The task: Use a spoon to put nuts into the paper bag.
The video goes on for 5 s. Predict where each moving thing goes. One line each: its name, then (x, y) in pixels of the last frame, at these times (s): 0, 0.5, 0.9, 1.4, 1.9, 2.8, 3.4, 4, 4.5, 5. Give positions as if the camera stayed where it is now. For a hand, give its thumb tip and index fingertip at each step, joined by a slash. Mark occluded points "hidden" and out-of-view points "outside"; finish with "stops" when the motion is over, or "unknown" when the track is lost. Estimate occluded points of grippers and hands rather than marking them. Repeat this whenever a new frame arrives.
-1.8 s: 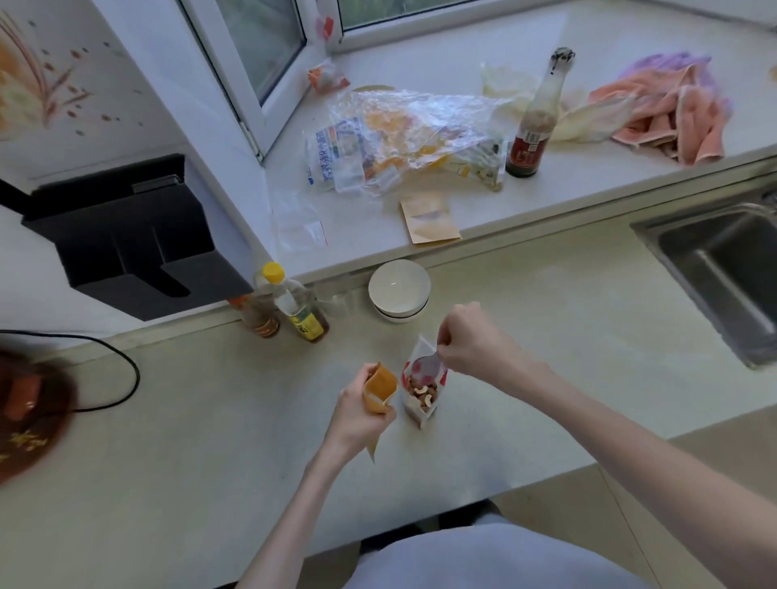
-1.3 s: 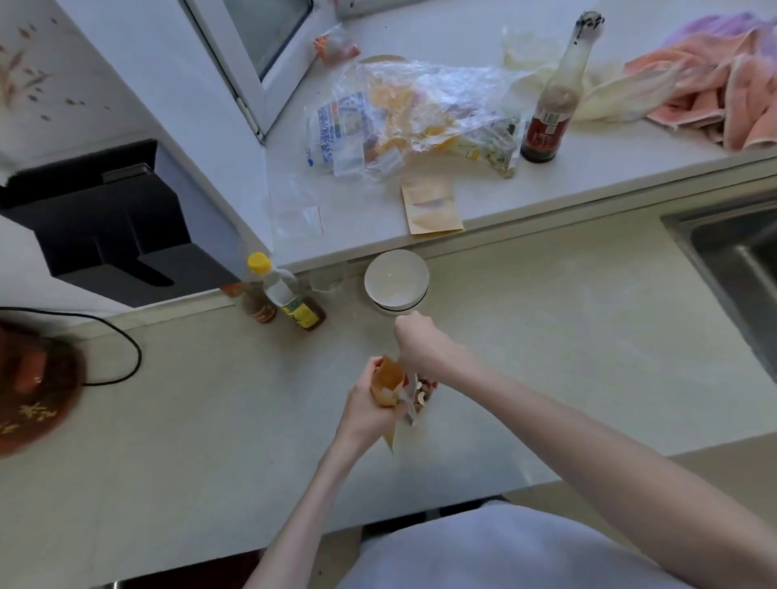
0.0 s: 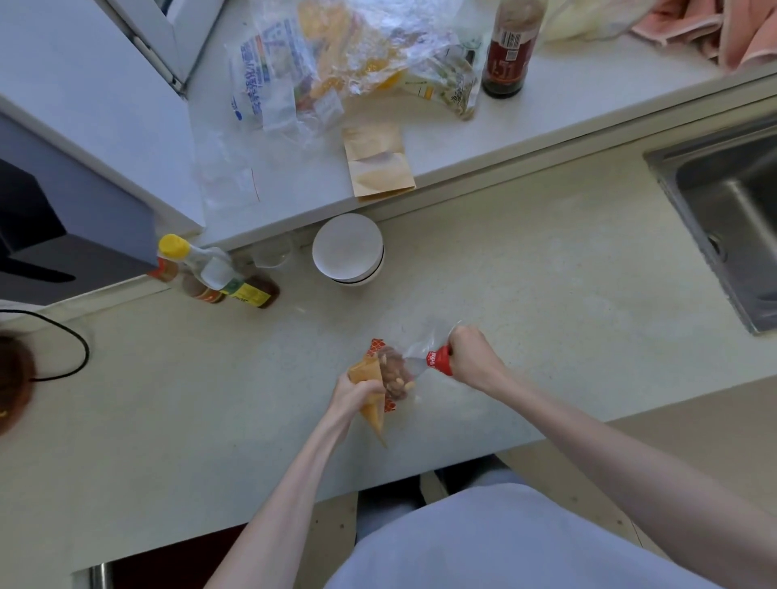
white spoon with red pattern: (416, 363) (414, 370) (424, 363) (444, 353) (467, 349) (475, 298) (428, 256) (423, 247) (410, 252) (403, 252)
clear plastic bag of nuts: (408, 367) (403, 375) (412, 371) (399, 370) (396, 369) (395, 385) stops
brown paper bag: (370, 391) (365, 398) (357, 389) (345, 394) (340, 388) (398, 313) (380, 272) (382, 263) stops
left hand: (387, 390)/(385, 379) (378, 394)/(377, 386) (373, 388)/(366, 376) (359, 390)/(353, 379) (354, 386)/(347, 377) (399, 328)/(399, 294) (392, 268)/(375, 249) (399, 262)/(381, 238) (395, 265)/(376, 236) (393, 263)/(373, 236)
right hand: (439, 357)/(459, 364) (438, 379)/(432, 374) (450, 368)/(456, 363) (476, 347)/(471, 350) (499, 346)/(495, 347) (517, 285)/(513, 287) (472, 230)/(468, 236) (456, 211)/(451, 228) (442, 213)/(439, 235) (436, 209)/(433, 232)

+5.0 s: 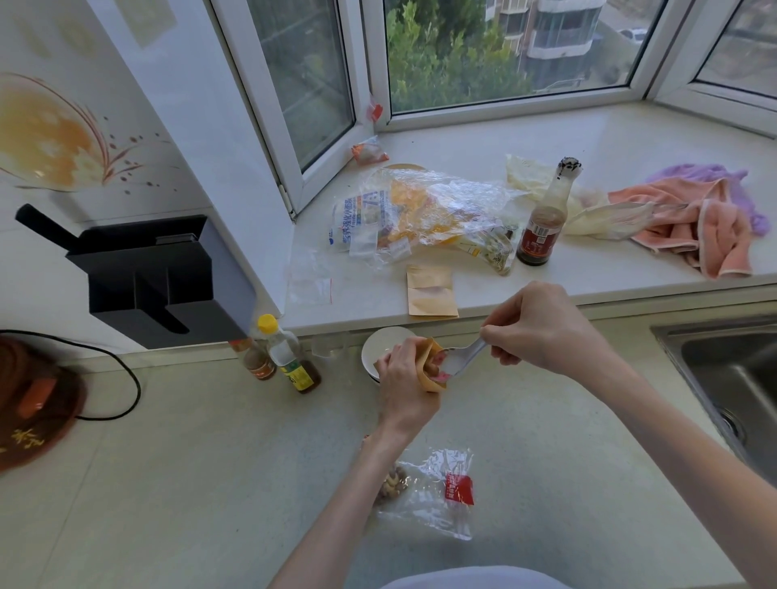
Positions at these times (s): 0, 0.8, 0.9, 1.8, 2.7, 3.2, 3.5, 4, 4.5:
white spoon with red pattern: (461, 357) (463, 359) (463, 359) (499, 372) (474, 486) (429, 482) (413, 478) (402, 485) (411, 486)
clear plastic bag of nuts: (421, 489) (421, 489) (421, 489) (421, 489) (421, 489) (404, 472) (387, 466) (364, 469) (364, 468)
brown paper bag: (427, 368) (429, 371) (425, 371) (406, 381) (356, 490) (357, 492) (353, 493) (350, 499) (340, 498)
left hand: (440, 370)/(429, 345) (443, 377)/(429, 349) (440, 379)/(427, 351) (423, 390)/(407, 357) (375, 506)/(364, 474) (371, 507)/(366, 477) (370, 505)/(367, 475) (363, 514)/(366, 484) (354, 506)/(353, 488)
right hand: (489, 332)/(486, 347) (490, 333)/(483, 346) (495, 331)/(490, 344) (539, 353)/(534, 361) (504, 485)/(500, 500) (456, 483)/(449, 496) (442, 483)/(438, 495) (429, 493)/(416, 494) (444, 492)/(437, 485)

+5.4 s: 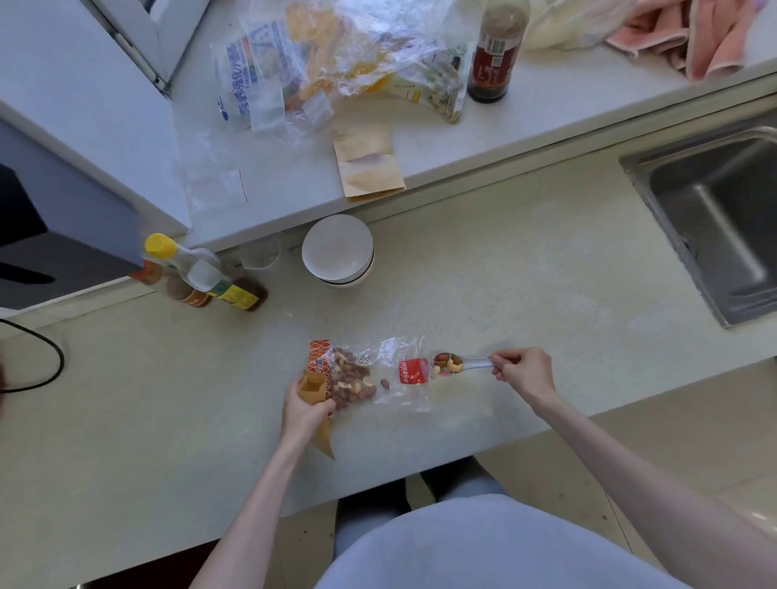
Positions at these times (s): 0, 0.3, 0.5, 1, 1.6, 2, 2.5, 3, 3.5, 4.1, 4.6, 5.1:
white spoon with red pattern: (461, 363) (476, 345) (476, 333) (479, 332) (472, 315) (474, 309) hidden hidden hidden hidden (504, 361) hidden
brown paper bag: (316, 398) (341, 367) (405, 355) (431, 338) (433, 339) (420, 347) (412, 373) (423, 377) (426, 372) (416, 367) (399, 373) (410, 357)
left hand: (334, 407)/(315, 382) (363, 385)/(339, 355) (416, 367)/(401, 338) (435, 342)/(430, 322) (445, 343)/(432, 316) (439, 360)/(417, 327) (425, 387)/(409, 356) (435, 400)/(419, 358) (436, 392)/(422, 354) (431, 380)/(412, 347) (412, 391)/(396, 353) (422, 362)/(409, 344)
right hand: (498, 362)/(493, 361) (515, 341)/(512, 340) (518, 324)/(514, 326) (514, 311)/(500, 317) (509, 289)/(499, 293) (514, 270)/(499, 280) (495, 361)/(488, 361) (490, 391)/(476, 376) (440, 345)/(443, 347) (451, 343)/(450, 333) (443, 353)/(445, 353) (414, 349)/(413, 348)

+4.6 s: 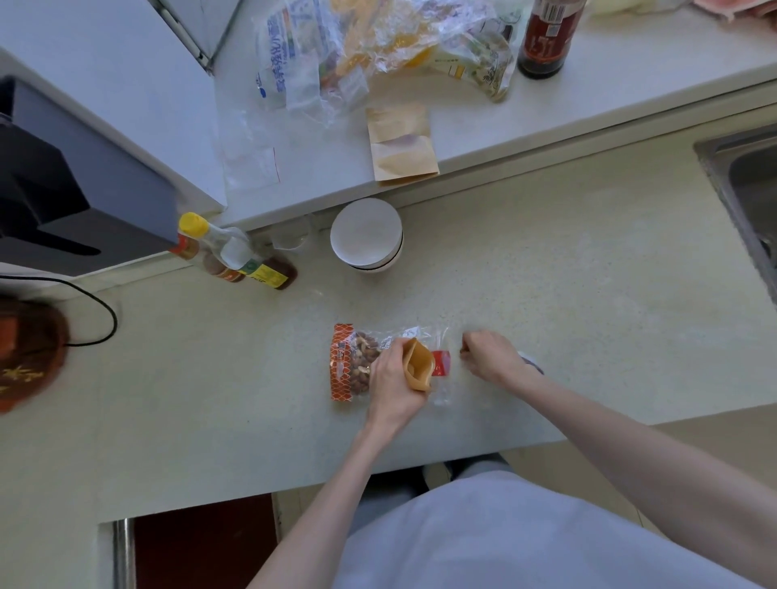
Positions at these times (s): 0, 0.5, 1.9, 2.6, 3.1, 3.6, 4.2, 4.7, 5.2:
white spoon with red pattern: (531, 363) hidden (529, 336) (563, 320) (607, 348) hidden hidden hidden hidden
brown paper bag: (418, 366) (429, 351) (453, 314) (480, 279) (519, 301) (513, 312) (508, 316) (508, 320) (511, 322)
left hand: (429, 385)/(416, 345) (441, 358)/(430, 337) (436, 313)/(429, 295) (460, 271)/(454, 273) (493, 293)/(489, 292) (488, 306)/(483, 303) (484, 312)/(484, 311) (481, 312)/(483, 309) (433, 246)/(436, 240)
right hand: (466, 349)/(469, 349) (432, 345)/(431, 343) (460, 275)/(464, 285) (502, 257)/(501, 264) (541, 282)/(563, 299) (535, 298)/(557, 306) (526, 300)/(535, 314) (527, 303)/(531, 315) (529, 272)/(530, 271)

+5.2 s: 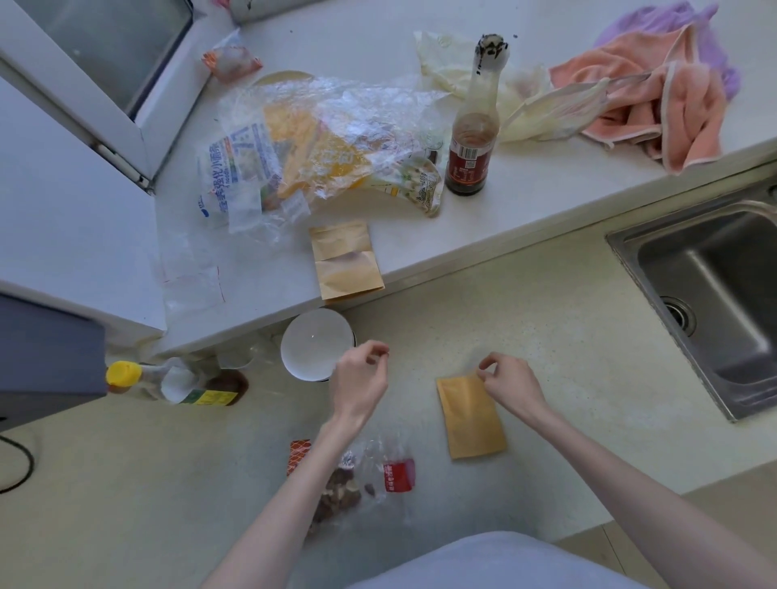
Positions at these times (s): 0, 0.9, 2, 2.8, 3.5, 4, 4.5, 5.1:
white spoon with red pattern: hidden hidden (464, 371) outside outside outside hidden hidden
brown paper bag: (346, 260) (348, 255) (327, 290) (309, 442) (313, 566) outside outside outside
left hand: (384, 358)/(388, 351) (357, 292)/(353, 249) (269, 304)/(240, 276) (266, 473)/(259, 413) (285, 568)/(272, 526) outside outside outside
right hand: (481, 372)/(482, 368) (434, 340)/(429, 345) (394, 269)/(386, 274) (349, 517)/(361, 511) outside outside outside outside

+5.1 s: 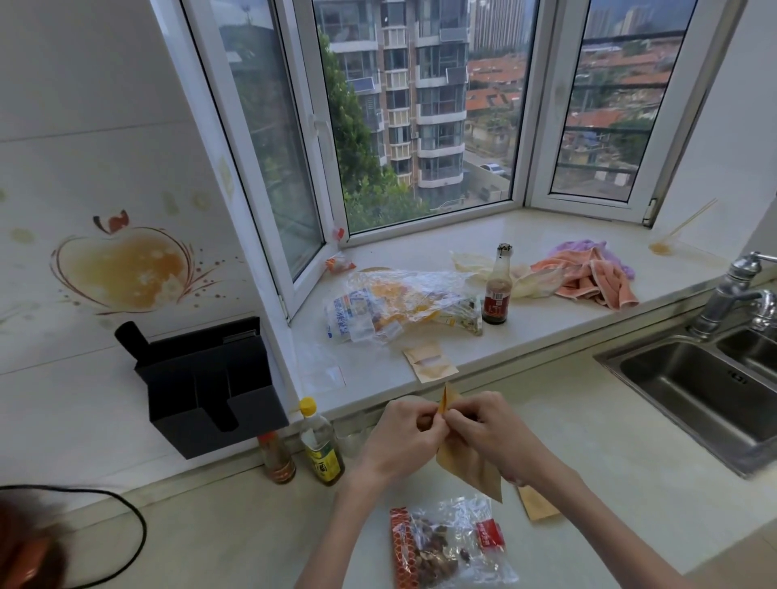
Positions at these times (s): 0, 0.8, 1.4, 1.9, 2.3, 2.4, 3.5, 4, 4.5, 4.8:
white spoon with red pattern: hidden hidden hidden hidden hidden hidden (461, 454) (453, 471) (525, 526) (547, 548)
brown paper bag: (464, 453) (455, 458) (432, 436) (435, 429) (436, 446) (438, 448) (420, 508) (422, 517) (416, 542) (414, 542)
left hand: (445, 413)/(447, 437) (435, 424)/(427, 452) (438, 428)/(427, 408) (429, 425)/(433, 384) (430, 445)/(439, 401) (433, 451)/(439, 410) (442, 477)/(438, 469) (437, 481)/(434, 479) (443, 525)/(420, 506) (438, 549)/(426, 520)
right hand: (441, 409)/(438, 433) (431, 423)/(440, 455) (427, 428)/(432, 451) (436, 421)/(452, 446) (438, 433)/(456, 455) (442, 431)/(459, 456) (472, 412)/(446, 386) (464, 429)/(449, 416) (551, 514)/(546, 535) (574, 540)/(564, 555)

